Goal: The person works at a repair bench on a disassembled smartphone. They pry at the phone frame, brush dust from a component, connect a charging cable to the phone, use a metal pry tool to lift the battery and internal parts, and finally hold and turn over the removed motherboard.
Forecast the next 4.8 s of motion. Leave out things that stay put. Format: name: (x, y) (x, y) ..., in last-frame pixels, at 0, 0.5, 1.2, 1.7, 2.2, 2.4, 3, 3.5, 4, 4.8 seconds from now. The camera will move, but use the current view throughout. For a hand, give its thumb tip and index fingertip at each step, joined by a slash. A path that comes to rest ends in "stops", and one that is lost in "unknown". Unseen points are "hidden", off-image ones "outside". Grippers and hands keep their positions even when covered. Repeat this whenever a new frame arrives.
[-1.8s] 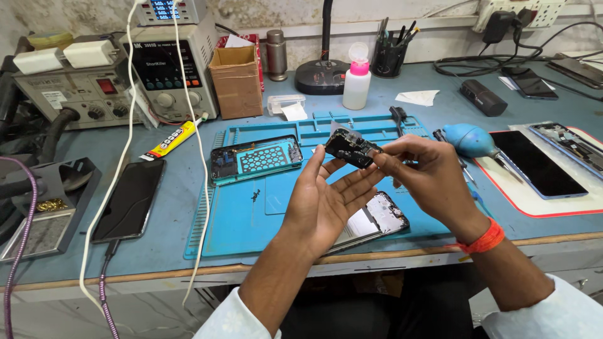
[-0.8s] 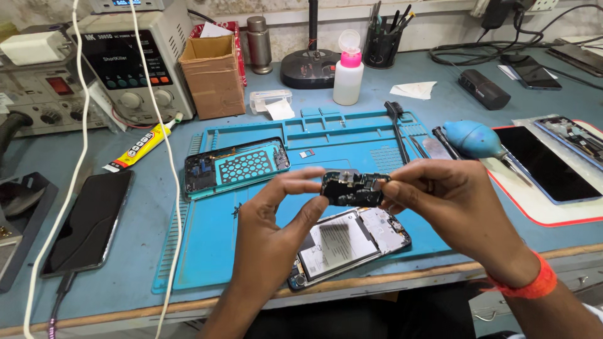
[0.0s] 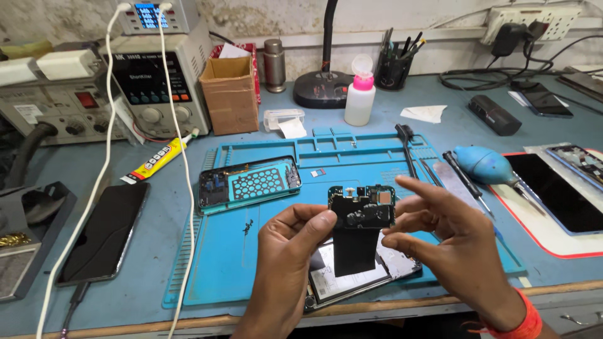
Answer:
phone motherboard with black flap: (361, 211) (373, 217) (384, 223) (388, 228) (391, 232) (392, 228) (393, 228) (400, 234) (398, 229) (342, 174)
left hand: (329, 216)/(332, 214) (333, 220)/(335, 219) (334, 229)/(344, 220) (336, 226)/(357, 214) (337, 227)/(371, 212) (336, 218)/(384, 207) (336, 213)/(392, 207) (353, 222)/(375, 204) (400, 244)/(359, 198) (337, 192)/(326, 140)
right hand: (390, 242)/(398, 179) (390, 243)/(397, 189) (390, 250)/(399, 199) (391, 252)/(399, 202) (391, 254)/(401, 203) (395, 249)/(404, 196) (395, 236)/(398, 187) (398, 235)/(398, 186) (403, 228)/(393, 231) (463, 200)/(430, 207)

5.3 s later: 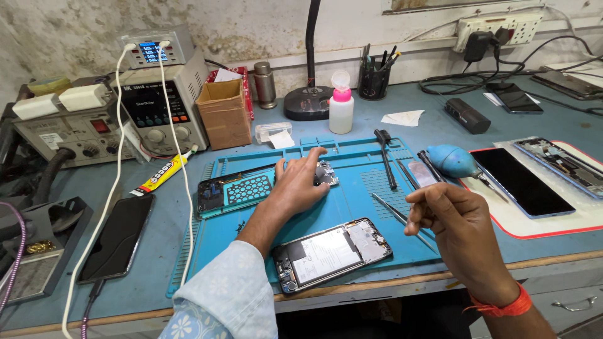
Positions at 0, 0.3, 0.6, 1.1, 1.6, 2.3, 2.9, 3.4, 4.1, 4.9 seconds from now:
opened phone frame with white battery: (332, 254) (332, 254) (332, 254) (328, 237) (318, 221) (327, 213) (329, 213) (330, 211) (330, 210) (385, 185)
left hand: (326, 190)/(324, 152) (330, 200)/(324, 156) (330, 293)/(322, 227) (319, 276)/(306, 228) (314, 258)/(306, 209) (325, 248)/(305, 199) (326, 246)/(307, 198) (328, 247)/(307, 196) (329, 243)/(304, 194) (337, 251)/(305, 199)
right hand: (436, 192)/(411, 201) (436, 190)/(413, 198) (415, 204)/(399, 214) (385, 235)/(378, 224) (374, 226)/(366, 201) (382, 218)/(373, 193) (383, 219)/(378, 193) (383, 219)/(375, 190) (369, 237)/(368, 236) (395, 195)/(383, 193)

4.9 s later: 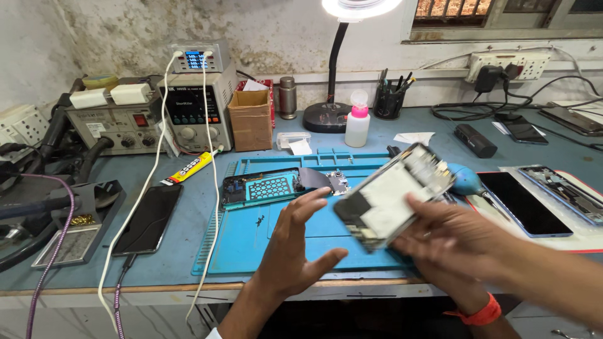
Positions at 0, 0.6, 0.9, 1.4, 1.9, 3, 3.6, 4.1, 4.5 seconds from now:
phone motherboard with black flap: (330, 182) (330, 182) (339, 181) (336, 181) (339, 177) (346, 199) (343, 219) stops
left hand: (346, 250)/(321, 199) (347, 200)/(345, 160) (344, 199)/(341, 157) (337, 197)/(335, 153) (340, 194)/(344, 144) (322, 190)/(311, 181) (330, 232)/(327, 202) stops
right hand: (402, 206)/(392, 204) (390, 233)/(381, 217) (389, 236)/(380, 219) (385, 236)/(379, 220) (386, 237)/(378, 222) (368, 221)/(358, 221) (376, 225)/(370, 234) (381, 225)/(374, 233) (381, 224)/(373, 230)

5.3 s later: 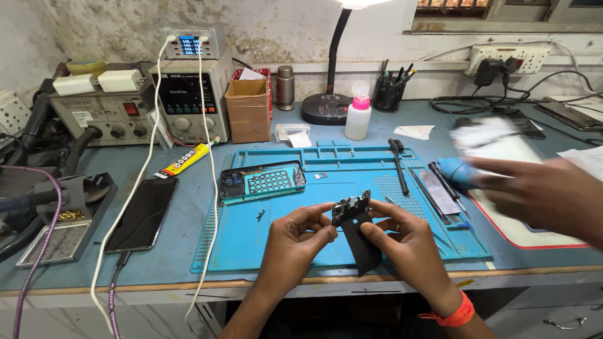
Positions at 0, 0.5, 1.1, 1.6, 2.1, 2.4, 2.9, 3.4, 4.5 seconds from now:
phone motherboard with black flap: (352, 215) (357, 218) (374, 223) (370, 219) (363, 222) (357, 218) (360, 228) (358, 231) (356, 235)
left hand: (333, 231)/(333, 206) (344, 243)/(343, 211) (335, 233)/(326, 198) (356, 258)/(337, 193) (347, 246)/(340, 197) (342, 241)/(332, 196) (344, 244)/(340, 202) (344, 247)/(342, 206) (342, 251)/(339, 211)
right hand: (365, 229)/(364, 201) (341, 241)/(348, 198) (416, 217)/(344, 214) (407, 204)/(347, 215) (397, 208)/(355, 208) (392, 211)/(349, 211) (380, 243)/(381, 196) (377, 248)/(376, 204) (372, 252)/(373, 212)

